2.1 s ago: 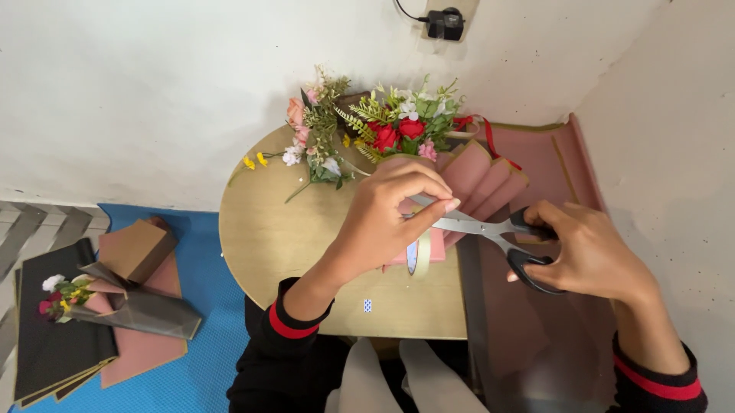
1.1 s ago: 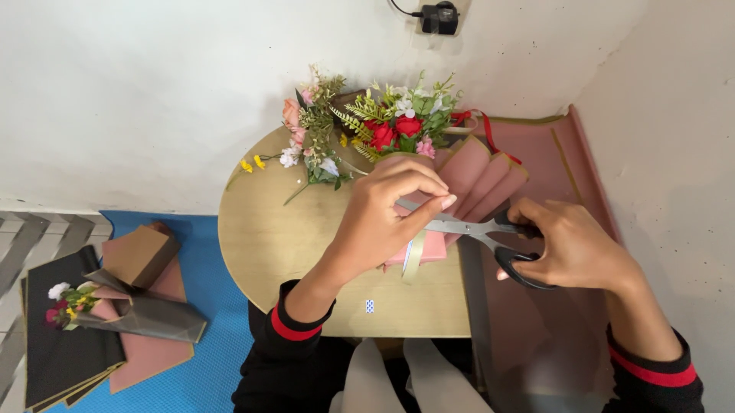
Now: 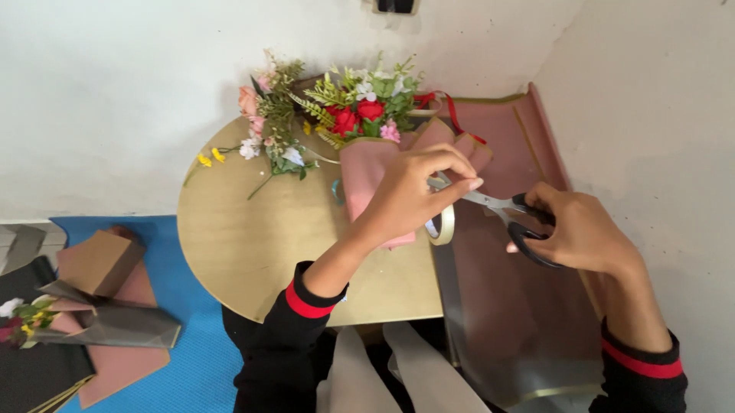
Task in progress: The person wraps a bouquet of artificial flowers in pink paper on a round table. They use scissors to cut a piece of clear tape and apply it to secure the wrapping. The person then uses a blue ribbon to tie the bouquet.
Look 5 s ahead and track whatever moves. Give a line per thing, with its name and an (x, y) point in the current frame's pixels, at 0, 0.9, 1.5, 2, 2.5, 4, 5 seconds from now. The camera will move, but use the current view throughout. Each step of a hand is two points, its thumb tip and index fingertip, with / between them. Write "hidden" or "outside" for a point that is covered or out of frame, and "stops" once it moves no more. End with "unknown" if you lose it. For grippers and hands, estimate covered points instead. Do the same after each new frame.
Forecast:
black-handled scissors: (503, 205) (535, 241) (543, 239) (528, 234) (519, 240) hidden hidden
roll of clear tape: (440, 216) (477, 236) (495, 220) (494, 225) (492, 231) (484, 246) (484, 246)
piece of clear tape: hidden hidden hidden hidden hidden (415, 33) outside
left hand: (477, 182)/(472, 183) (516, 200)/(513, 204) (496, 224)/(462, 172) (495, 233)/(468, 177) (502, 243)/(479, 187) (416, 26)/(418, 29) (397, 0)/outside
right hand: (508, 249)/(537, 224) (539, 271)/(565, 260) (541, 268)/(567, 265) (525, 257)/(550, 256) (491, 189)/(492, 181) (413, 43)/(412, 47) outside/(411, 4)

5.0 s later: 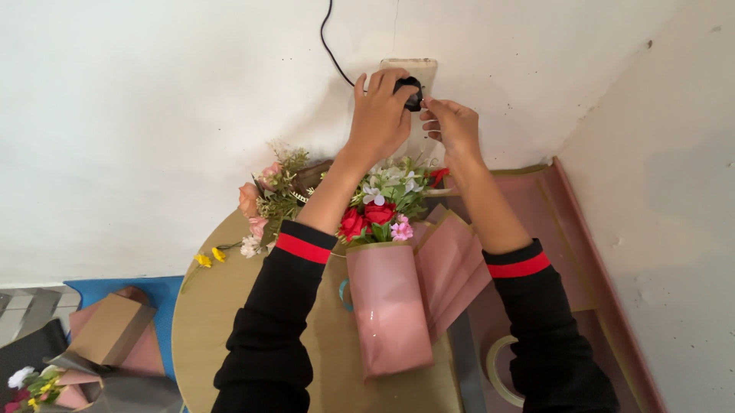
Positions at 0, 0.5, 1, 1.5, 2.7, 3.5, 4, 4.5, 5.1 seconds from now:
piece of clear tape: (423, 102) (422, 101) (415, 100) (417, 101) (431, 99) (422, 193) (539, 302) (463, 351) hidden
left hand: (405, 105)/(415, 93) (398, 110)/(412, 97) (397, 108)/(414, 92) (393, 96)/(406, 90) (382, 121)/(391, 107) (415, 208)/(413, 186) (442, 337)/(419, 293) (388, 335)/(358, 314) (379, 321)/(365, 317)
right hand: (427, 99)/(421, 107) (428, 96)/(423, 102) (419, 98)/(420, 111) (454, 84)/(438, 106) (439, 98)/(455, 75) (413, 197)/(447, 145) (537, 287)/(590, 273) (464, 335)/(460, 326) (432, 320)/(433, 310)

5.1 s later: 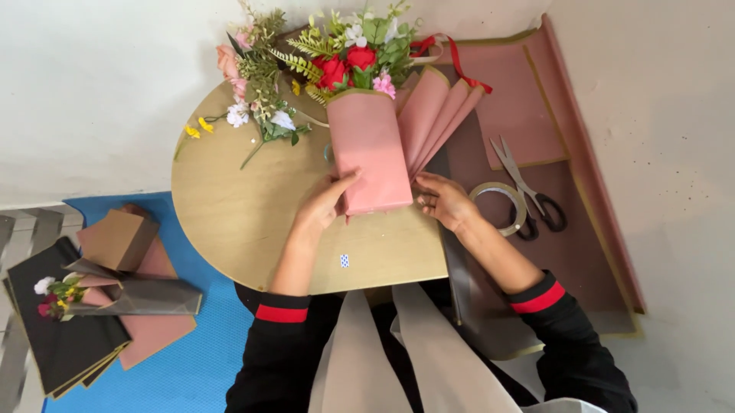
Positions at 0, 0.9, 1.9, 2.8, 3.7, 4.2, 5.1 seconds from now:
flower bouquet wrapped in pink paper: (364, 119) (369, 122) (375, 128) (397, 118) (394, 107) (386, 109) (395, 106)
piece of clear tape: hidden hidden hidden hidden (382, 119) (378, 125) (346, 142)
left hand: (366, 170)/(354, 179) (368, 177)/(361, 188) (373, 185)/(365, 196) (388, 178)/(363, 175) (400, 196)/(372, 173) (397, 198)/(368, 166) (396, 195)/(366, 163)
right hand: (417, 178)/(419, 175) (429, 171)/(428, 171) (437, 181)/(437, 178) (416, 195)/(403, 192) (389, 126)/(387, 68) (387, 120)/(384, 81) (359, 142)/(322, 105)

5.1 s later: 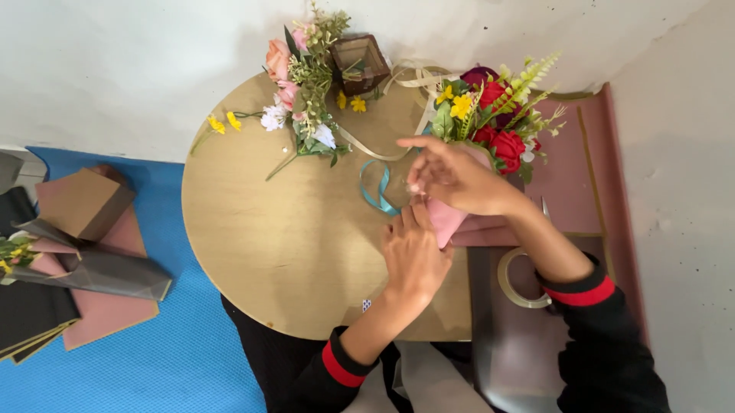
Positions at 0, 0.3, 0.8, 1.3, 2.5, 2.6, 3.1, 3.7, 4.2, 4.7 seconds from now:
piece of clear tape: (415, 188) (436, 192) (440, 185) (446, 176) (442, 170) (445, 170) (452, 176) (451, 174) (422, 182) (439, 184)
left hand: (441, 245)/(420, 207) (444, 245)/(417, 187) (444, 243)/(438, 188) (441, 241)/(443, 193) (441, 241)/(437, 181) (441, 239)/(437, 180) (439, 239)/(434, 184) (441, 241)/(437, 182) (447, 245)/(425, 203) (445, 243)/(428, 197)
right hand: (427, 190)/(397, 142) (445, 187)/(428, 141) (447, 173)/(442, 135) (458, 160)/(457, 126) (441, 191)/(466, 109) (443, 192)/(468, 107) (453, 191)/(469, 109) (457, 180)/(470, 108) (429, 185)/(421, 116) (446, 188)/(440, 115)

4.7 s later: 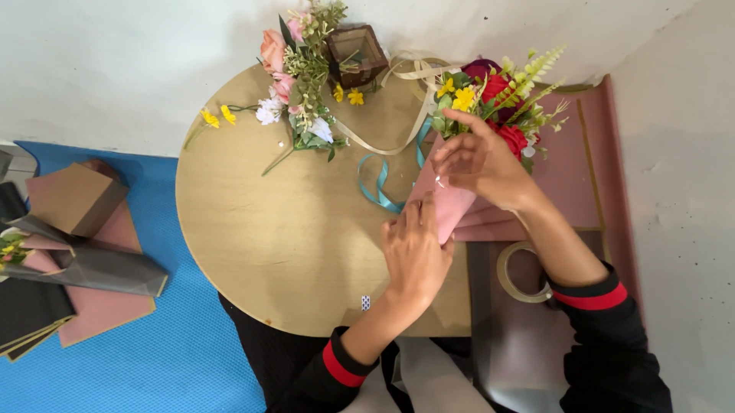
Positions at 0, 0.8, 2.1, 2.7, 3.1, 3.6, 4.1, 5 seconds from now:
left hand: (445, 240)/(429, 193) (444, 239)/(438, 198) (452, 254)/(424, 205) stops
right hand: (447, 185)/(442, 110) (449, 190)/(446, 107) (448, 175)/(451, 99) (451, 196)/(447, 111) (451, 206)/(448, 118) (444, 211)/(447, 138) (447, 195)/(452, 108) (449, 185)/(449, 103)

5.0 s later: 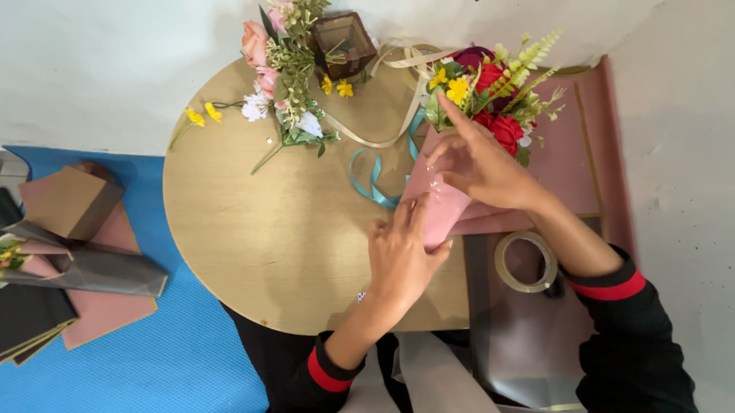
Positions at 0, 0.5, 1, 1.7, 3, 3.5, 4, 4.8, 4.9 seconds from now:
flower bouquet wrapped in pink paper: (457, 146) (456, 145) (458, 144) (450, 147) (472, 156) (469, 158) (446, 139) (411, 123) (414, 124)
left hand: (444, 246)/(427, 196) (444, 247)/(429, 198) (445, 249)/(430, 198) (443, 246)/(424, 195) (462, 256)/(403, 192) (441, 259)/(400, 200) (419, 208)/(381, 156) (373, 188)/(372, 189) (377, 193)/(373, 194)
right hand: (442, 179)/(439, 94) (439, 186)/(426, 96) (435, 176)/(414, 107) (448, 137)/(428, 123) (515, 264)/(509, 250) (471, 253)/(464, 225) (459, 249)/(460, 238) (454, 209)/(449, 204) (454, 210)/(450, 204)

